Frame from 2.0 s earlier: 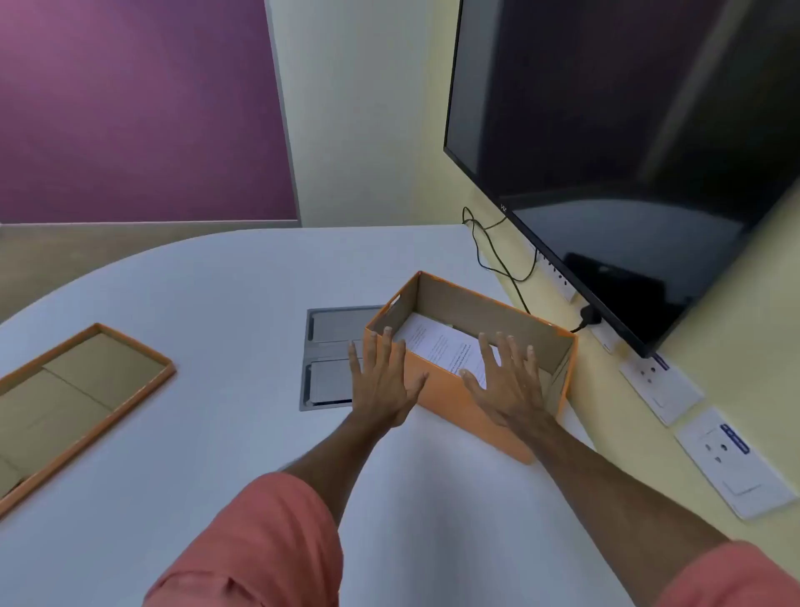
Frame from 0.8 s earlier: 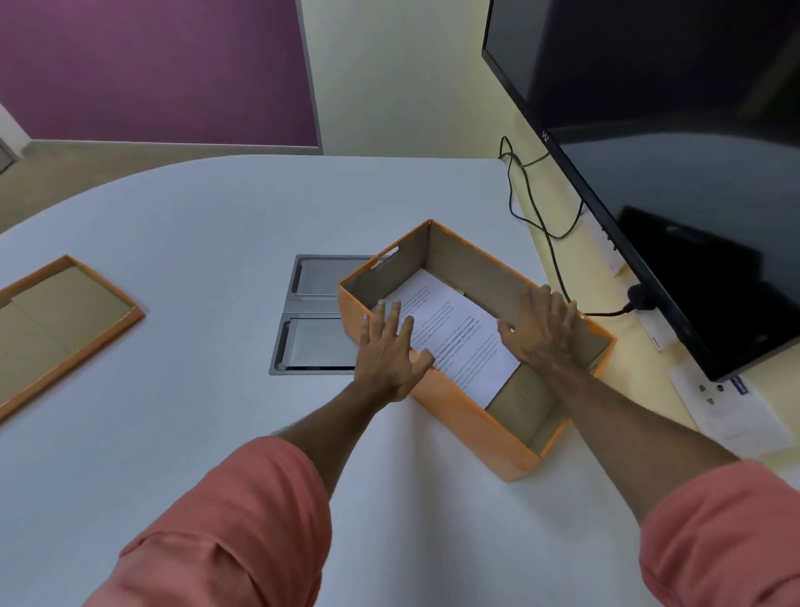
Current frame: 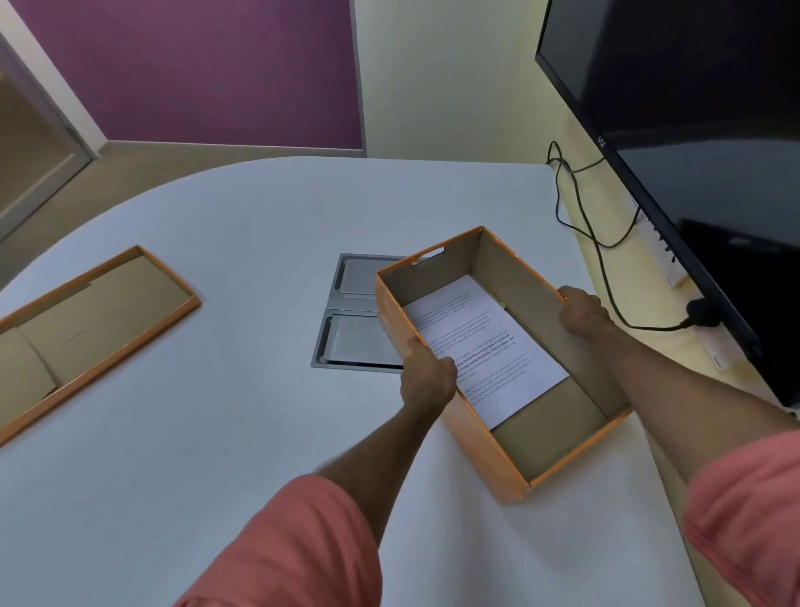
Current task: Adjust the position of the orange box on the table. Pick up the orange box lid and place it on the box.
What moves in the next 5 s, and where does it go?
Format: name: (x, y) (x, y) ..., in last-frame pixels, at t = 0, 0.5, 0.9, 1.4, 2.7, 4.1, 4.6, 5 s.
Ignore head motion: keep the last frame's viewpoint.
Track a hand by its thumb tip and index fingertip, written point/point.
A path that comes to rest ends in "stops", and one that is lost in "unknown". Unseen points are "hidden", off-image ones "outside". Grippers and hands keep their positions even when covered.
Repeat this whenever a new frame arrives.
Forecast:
orange cardboard box: (498, 357) (446, 354) (380, 403) (355, 457) (375, 402) stops
orange box lid: (88, 332) (88, 332) (88, 332) (88, 332) (88, 332) (144, 347) (178, 360) (192, 361)
left hand: (442, 359)/(422, 350) (363, 336)/(347, 319) (264, 374)/(257, 351) (214, 444)/(213, 412) (54, 393)/(53, 348) (55, 372)/(63, 348) (101, 387)/(105, 361) (73, 339)/(57, 323)
right hand: (573, 313)/(561, 309) (524, 349)/(512, 336) (443, 418)/(437, 409) (401, 494)/(406, 475) (104, 387)/(161, 326) (78, 370)/(102, 341) (145, 366)/(151, 337) (163, 350)/(203, 326)

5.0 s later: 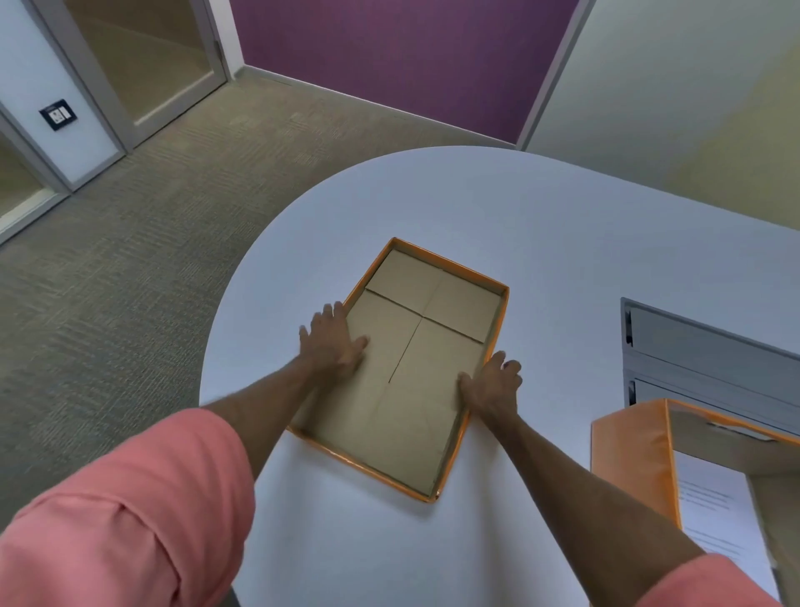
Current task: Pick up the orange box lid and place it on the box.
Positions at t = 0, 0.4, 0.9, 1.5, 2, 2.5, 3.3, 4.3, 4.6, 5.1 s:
orange box lid: (405, 363) (408, 369) (525, 342) outside outside outside outside outside outside outside
left hand: (368, 336)/(338, 307) (363, 317)/(339, 313) (437, 330)/(429, 279) (655, 474)/(642, 414) outside outside outside (735, 488)/(691, 478) (760, 517)/(701, 466) (747, 557)/(699, 507)
right hand: (464, 377)/(503, 357) (493, 384)/(494, 371) (637, 356)/(626, 348) outside outside outside outside outside outside outside

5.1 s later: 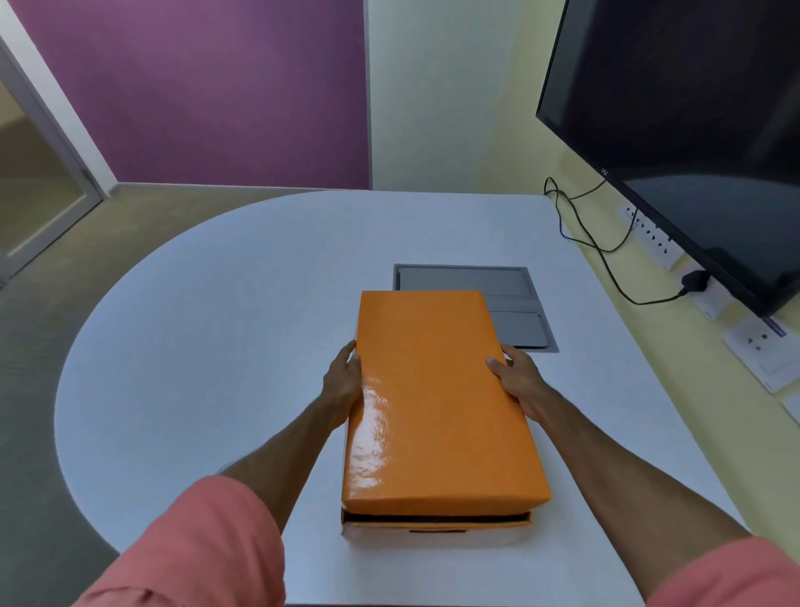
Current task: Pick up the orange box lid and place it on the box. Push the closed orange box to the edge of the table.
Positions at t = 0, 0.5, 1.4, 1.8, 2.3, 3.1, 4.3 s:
orange cardboard box: (436, 524) (436, 524) hidden hidden hidden (427, 457) (641, 481)
orange box lid: (435, 400) (433, 414) (430, 414) (429, 417) (433, 420) (434, 417) (589, 425)
left hand: (361, 349)/(358, 342) (382, 388)/(364, 364) (405, 445)/(386, 404) (416, 384)/(395, 349) (426, 352)/(405, 323) (381, 367)/(343, 358) (525, 385)/(497, 386)
right hand: (487, 358)/(490, 349) (473, 386)/(494, 360) (439, 453)/(454, 416) (432, 378)/(450, 348) (428, 337)/(441, 320) (475, 372)/(506, 371) (644, 391)/(642, 396)

